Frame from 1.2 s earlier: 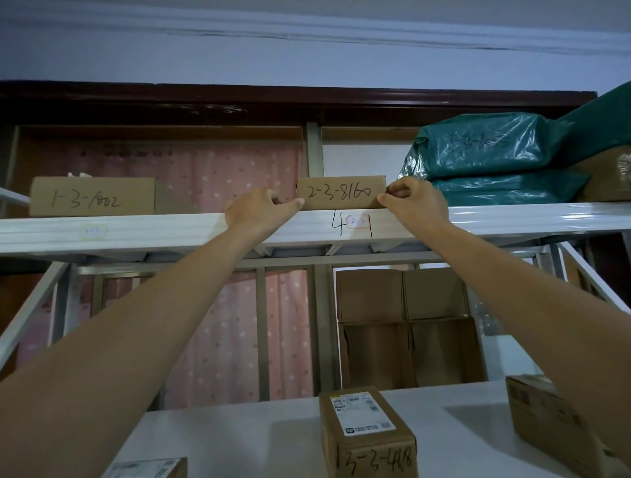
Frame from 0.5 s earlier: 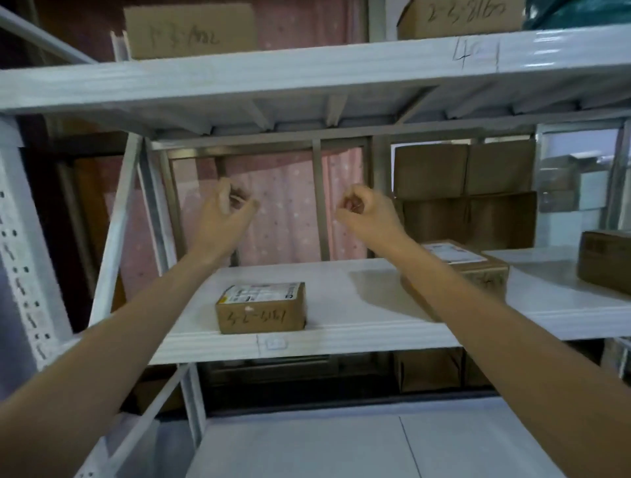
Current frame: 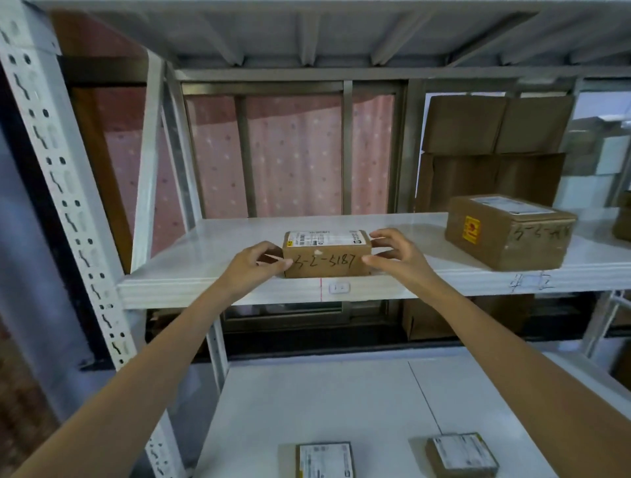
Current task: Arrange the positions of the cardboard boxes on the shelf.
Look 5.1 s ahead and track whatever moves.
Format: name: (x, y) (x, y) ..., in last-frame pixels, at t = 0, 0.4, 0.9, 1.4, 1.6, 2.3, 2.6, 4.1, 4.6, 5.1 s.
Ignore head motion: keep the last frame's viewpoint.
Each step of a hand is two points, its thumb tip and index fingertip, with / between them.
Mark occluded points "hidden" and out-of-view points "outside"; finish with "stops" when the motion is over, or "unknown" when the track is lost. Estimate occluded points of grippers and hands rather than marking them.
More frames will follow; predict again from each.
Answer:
flat cardboard box marked 3-2-5187: (326, 253) (323, 251) (321, 251) (307, 250) stops
cardboard box marked 3-3-4418: (509, 232) (509, 232) (509, 232) (509, 232) (509, 232) (506, 231) (505, 231) (529, 230) stops
SF cardboard box marked 3-4-3014: (623, 217) (623, 217) (623, 217) (623, 217) (623, 217) (623, 217) (623, 217) outside outside outside
left hand: (290, 260)/(284, 258) (290, 264)/(283, 260) (283, 251)/(274, 244) (499, 225)/(473, 213) (501, 267)/(473, 253) (487, 259)/(475, 264) (486, 258)/(477, 263) outside outside outside
right hand: (362, 260)/(370, 240) (357, 262)/(362, 243) (368, 257)/(373, 237) (601, 194)/(616, 178) (569, 255)/(568, 238) (543, 258)/(546, 250) (541, 256)/(540, 249) outside outside outside

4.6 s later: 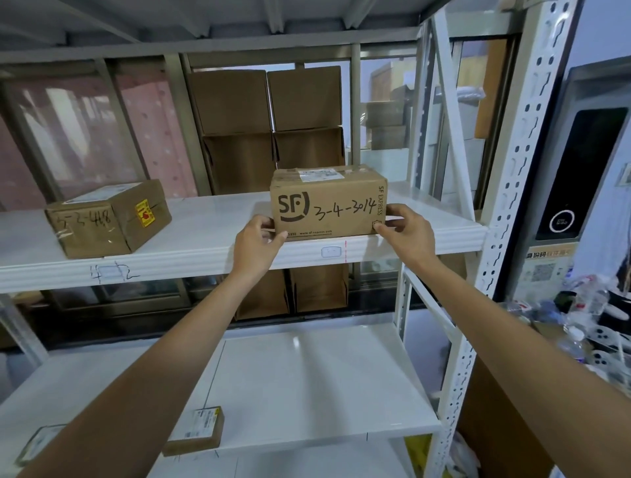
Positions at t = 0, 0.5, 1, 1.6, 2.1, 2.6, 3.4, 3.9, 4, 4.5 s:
SF cardboard box marked 3-4-3014: (328, 203) (327, 201) (340, 199) hidden hidden hidden hidden hidden hidden hidden
small flat cardboard box with white label: (41, 443) (41, 443) (41, 443) (41, 443) (41, 443) (41, 443) (41, 443) (52, 442) (53, 441) (57, 435)
left hand: (285, 230)/(272, 224) (276, 238)/(266, 231) (197, 353)/(189, 348) (147, 436)/(142, 435) (165, 442)/(163, 450) (168, 436)/(164, 440) (27, 444)/(22, 442) (25, 455)/(24, 457) (25, 456)/(24, 456) (31, 449)/(30, 448)
right hand: (376, 223)/(382, 208) (379, 228)/(387, 214) (290, 342)/(296, 332) (203, 420)/(218, 405) (209, 431)/(220, 416) (208, 426)/(224, 410) (86, 436)/(105, 424) (73, 448)/(91, 434) (74, 448)/(91, 436) (79, 441)/(96, 430)

